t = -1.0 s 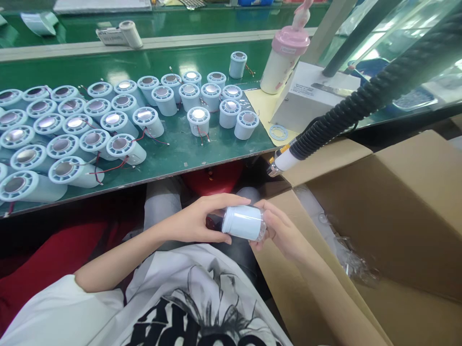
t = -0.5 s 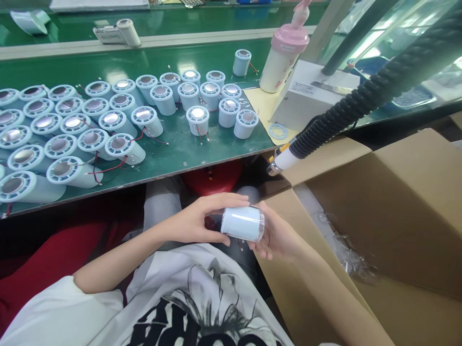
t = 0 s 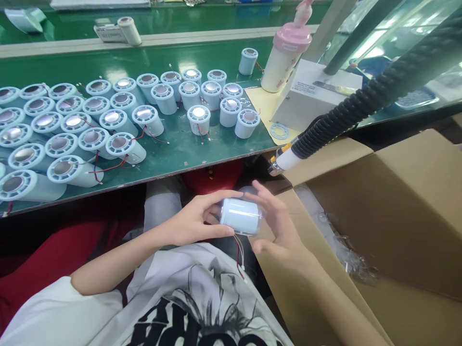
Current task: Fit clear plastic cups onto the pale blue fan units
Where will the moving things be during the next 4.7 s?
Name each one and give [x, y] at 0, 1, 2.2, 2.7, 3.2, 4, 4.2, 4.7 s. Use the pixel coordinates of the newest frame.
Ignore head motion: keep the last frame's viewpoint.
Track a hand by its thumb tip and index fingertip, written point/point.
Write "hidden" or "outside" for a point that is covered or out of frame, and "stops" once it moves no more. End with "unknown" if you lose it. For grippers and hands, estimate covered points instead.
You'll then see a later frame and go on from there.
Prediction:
pale blue fan unit: [239, 215] [243, 205] [185, 195] outside outside stops
clear plastic cup: [244, 216] [251, 207] hidden hidden [248, 215] [240, 196] [242, 205] [241, 206]
pale blue fan unit: [199, 118] [199, 118] [199, 118] [199, 118] [199, 118] [213, 222] [219, 210] [222, 205]
left hand: [236, 233]/[244, 196] [237, 218]/[246, 182] [147, 197]/[171, 192] outside [75, 99]/[84, 72] [233, 209]/[228, 219] [232, 204]/[231, 207] [234, 217]/[233, 200]
right hand: [257, 238]/[251, 200] [247, 231]/[261, 199] unknown

